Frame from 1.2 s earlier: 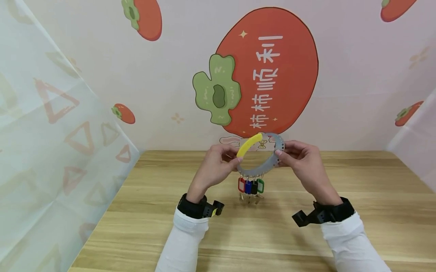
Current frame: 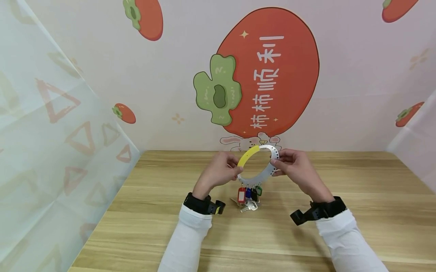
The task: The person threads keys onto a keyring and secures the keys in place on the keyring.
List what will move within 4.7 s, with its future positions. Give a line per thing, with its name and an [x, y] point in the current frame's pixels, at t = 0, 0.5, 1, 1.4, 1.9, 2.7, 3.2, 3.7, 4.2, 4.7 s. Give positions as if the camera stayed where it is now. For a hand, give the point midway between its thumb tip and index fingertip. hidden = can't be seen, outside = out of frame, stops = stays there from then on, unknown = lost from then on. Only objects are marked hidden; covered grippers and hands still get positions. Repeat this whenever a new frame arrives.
right hand: [269, 161] [268, 160] [268, 159] [268, 159] [269, 161] [267, 159] [266, 157] [267, 158] [264, 161] [260, 166]

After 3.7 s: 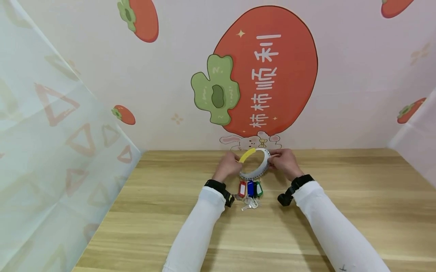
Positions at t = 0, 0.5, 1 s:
right hand: [266, 157] [264, 161] [260, 165]

